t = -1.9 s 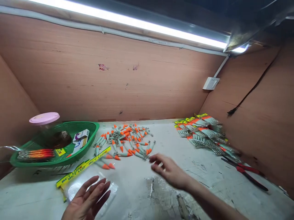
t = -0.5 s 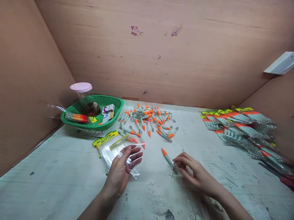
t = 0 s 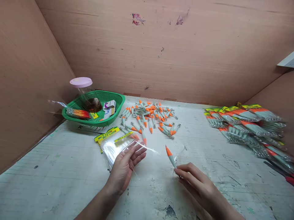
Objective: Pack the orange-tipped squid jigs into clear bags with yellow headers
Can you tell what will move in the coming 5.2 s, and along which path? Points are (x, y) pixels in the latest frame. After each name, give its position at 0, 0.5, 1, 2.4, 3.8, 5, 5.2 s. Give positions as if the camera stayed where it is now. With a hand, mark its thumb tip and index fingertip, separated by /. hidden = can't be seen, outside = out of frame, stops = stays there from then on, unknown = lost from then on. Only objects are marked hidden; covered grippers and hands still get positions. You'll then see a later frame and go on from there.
clear bag with yellow header: (133, 152) (140, 156) (147, 158) (133, 155) (139, 160) (144, 160) (142, 161)
orange-tipped squid jig: (171, 158) (156, 175) (146, 160) (130, 152) (136, 160) (141, 165) (142, 165)
orange-tipped squid jig: hidden hidden hidden (177, 133) (152, 174) (143, 159) (143, 159)
left hand: (134, 146)/(137, 141) (139, 148)/(146, 148) (143, 154)/(150, 146) (131, 148)/(137, 140) (137, 147)/(143, 144) (141, 152)/(149, 148) (141, 152)/(148, 148)
right hand: (183, 180)/(173, 171) (173, 204)/(153, 189) (164, 188)/(154, 176) (179, 133)/(178, 129) (164, 200)/(156, 194) (154, 180)/(153, 180) (157, 183)/(148, 169)

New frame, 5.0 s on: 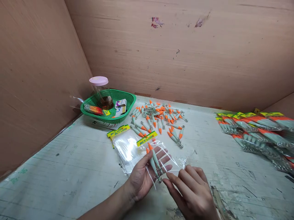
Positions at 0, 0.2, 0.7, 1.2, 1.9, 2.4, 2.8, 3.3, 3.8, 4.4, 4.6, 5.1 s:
clear bag with yellow header: (155, 159) (154, 159) (155, 161) (154, 162) (152, 158) (150, 160) (150, 157) (148, 155) (142, 150) (143, 151) (137, 146) (134, 144)
orange-tipped squid jig: (153, 163) (153, 163) (157, 165) (157, 167) (152, 162) (146, 159) (146, 158) (145, 156) (139, 151) (140, 152) (134, 146) (130, 144)
orange-tipped squid jig: (155, 157) (155, 157) (159, 158) (162, 162) (156, 159) (149, 155) (149, 154) (147, 152) (141, 147) (142, 148) (137, 143) (133, 140)
orange-tipped squid jig: hidden hidden hidden hidden hidden hidden hidden (169, 136) (167, 146) (157, 160) (153, 161) (163, 163)
orange-tipped squid jig: hidden hidden hidden hidden hidden (173, 138) (171, 138) (168, 144) (168, 150) (172, 149) stops
left hand: (153, 150)/(160, 147) (152, 150)/(159, 147) (159, 156)/(164, 153) (156, 154)/(161, 150) (154, 153)/(159, 145) (148, 148)/(156, 143) (148, 146)/(154, 140) (148, 146)/(152, 139) (141, 140)/(145, 134) (141, 140)/(146, 134) (134, 137)/(139, 130) (131, 134)/(136, 128)
right hand: (168, 178)/(166, 178) (170, 182)/(162, 167) (171, 176)/(165, 167) (175, 180)/(168, 172) (175, 175)/(172, 173) (192, 155)/(189, 153) (181, 141)/(177, 140) (172, 144)/(170, 143) (175, 155)/(165, 151) (173, 170)/(165, 165) (166, 175)/(156, 172) (175, 182)/(171, 180)

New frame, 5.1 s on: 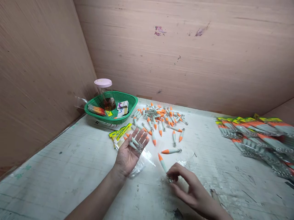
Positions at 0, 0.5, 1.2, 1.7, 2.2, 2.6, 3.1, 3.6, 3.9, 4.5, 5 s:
clear bag with yellow header: (136, 145) (149, 157) (151, 158) (149, 157) (143, 150) (142, 149) (142, 148) (144, 151) (147, 155) stops
orange-tipped squid jig: (131, 144) (145, 157) (149, 161) (146, 158) (139, 150) (138, 149) (139, 150) (141, 152) (145, 156) (146, 158) (146, 159)
orange-tipped squid jig: (135, 141) (148, 152) (152, 157) (149, 155) (142, 147) (141, 147) (142, 147) (144, 149) (147, 153) (149, 155) (149, 155)
orange-tipped squid jig: (163, 164) (164, 166) (156, 154) (151, 151) (144, 144) (144, 144) (144, 144) (146, 145) (150, 149) (152, 151) (152, 152)
orange-tipped squid jig: (171, 151) (171, 151) (171, 151) (173, 152) (167, 164) (164, 173) (157, 180) (161, 168) (164, 158) (160, 155) (160, 155)
left hand: (132, 135)/(137, 129) (148, 145)/(154, 140) (153, 149)/(158, 144) (150, 147)/(154, 141) (142, 140)/(146, 135) (142, 141)/(146, 135) (142, 141)/(147, 135) (144, 142)/(148, 136) (148, 145)/(153, 140) (149, 147)/(152, 141) (150, 147)/(151, 139)
right hand: (175, 183)/(171, 181) (178, 186)/(167, 183) (173, 177)/(164, 170) (182, 156)/(178, 155) (181, 173)/(173, 168) (181, 185)/(169, 178) (167, 197)/(165, 196) unknown

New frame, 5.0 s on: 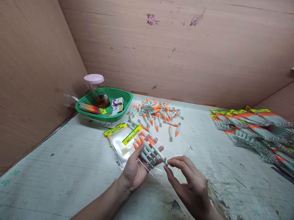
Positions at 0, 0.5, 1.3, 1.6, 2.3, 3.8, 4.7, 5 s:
clear bag with yellow header: (144, 152) (148, 154) (143, 150) (146, 153) (149, 153) (151, 155) (154, 158) (154, 159)
orange-tipped squid jig: (142, 155) (145, 158) (140, 152) (142, 156) (145, 158) (147, 160) (149, 163) (149, 164)
orange-tipped squid jig: (145, 151) (148, 154) (143, 149) (146, 153) (148, 155) (150, 157) (153, 160) (153, 161)
orange-tipped squid jig: (148, 147) (151, 151) (145, 146) (149, 149) (151, 152) (153, 154) (156, 157) (156, 158)
orange-tipped squid jig: (156, 150) (155, 149) (148, 143) (152, 146) (154, 148) (157, 152) (159, 154) (160, 156)
orange-tipped squid jig: (170, 133) (170, 133) (180, 166) (166, 157) (165, 154) (164, 153) (167, 157) (166, 158)
left hand: (145, 143)/(146, 135) (149, 147)/(153, 141) (144, 141)/(148, 136) (147, 144)/(150, 139) (149, 146)/(152, 139) (152, 148)/(157, 142) (155, 150)/(163, 150) (154, 149)/(160, 147)
right hand: (170, 167)/(167, 165) (174, 166)/(165, 161) (199, 182)/(190, 174) (179, 174)/(175, 166) (185, 175)/(177, 172) (183, 184)/(173, 172) (186, 187)/(174, 180) (185, 196)/(169, 184)

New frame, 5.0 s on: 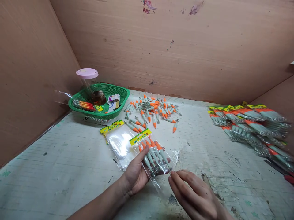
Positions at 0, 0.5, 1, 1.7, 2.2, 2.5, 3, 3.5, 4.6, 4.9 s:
clear bag with yellow header: (151, 156) (153, 157) (155, 159) (155, 159) (157, 162) (161, 166) (159, 162) (160, 162) (164, 162) (163, 162)
orange-tipped squid jig: (147, 161) (148, 162) (151, 166) (151, 166) (152, 168) (155, 167) (153, 164) (154, 164) (157, 161) (157, 162)
orange-tipped squid jig: (150, 158) (152, 159) (154, 163) (155, 163) (156, 166) (158, 167) (156, 163) (157, 163) (160, 161) (160, 161)
orange-tipped squid jig: (153, 155) (155, 157) (158, 160) (158, 161) (159, 164) (162, 166) (159, 163) (160, 163) (164, 161) (164, 162)
orange-tipped squid jig: (157, 153) (158, 155) (162, 158) (162, 158) (163, 161) (165, 167) (164, 163) (165, 163) (168, 162) (167, 163)
orange-tipped squid jig: (163, 155) (164, 155) (168, 159) (168, 157) (168, 158) (169, 166) (168, 163) (169, 163) (171, 163) (172, 163)
left hand: (151, 146)/(157, 144) (153, 149)/(163, 151) (156, 152)/(165, 154) (157, 153)/(166, 154) (161, 157)/(168, 159) (159, 160)/(153, 153) (164, 183)/(173, 166) (165, 184)/(173, 166) (153, 178)/(150, 161) (158, 182)/(148, 166)
right hand: (181, 192)/(166, 181) (184, 185)/(172, 179) (187, 184)/(178, 182) (194, 199)/(182, 180) (182, 180)/(178, 176) (179, 189)/(175, 193) (179, 183)/(173, 184) (179, 182)/(174, 189) (176, 184)/(174, 187) (160, 193)/(155, 196)

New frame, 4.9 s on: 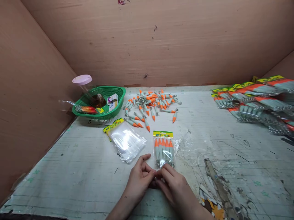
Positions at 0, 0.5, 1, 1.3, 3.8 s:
clear bag with yellow header: (164, 151) (163, 151) (163, 150) (166, 163) hidden
orange-tipped squid jig: (157, 152) (157, 154) (156, 153) (159, 166) hidden
orange-tipped squid jig: (160, 151) (160, 153) (160, 152) (162, 165) hidden
orange-tipped squid jig: (164, 151) (163, 153) (163, 152) (166, 165) hidden
orange-tipped squid jig: (167, 152) (167, 153) (167, 152) (170, 165) hidden
orange-tipped squid jig: (171, 152) (171, 153) (171, 152) (174, 165) hidden
left hand: (157, 169)/(150, 157) (156, 171)/(150, 158) (159, 178)/(163, 177) (154, 187)/(159, 191) unknown
right hand: (160, 179)/(156, 182) (205, 164)/(202, 167) (183, 182)/(172, 178) (185, 187)/(181, 192) (215, 134)/(216, 127)

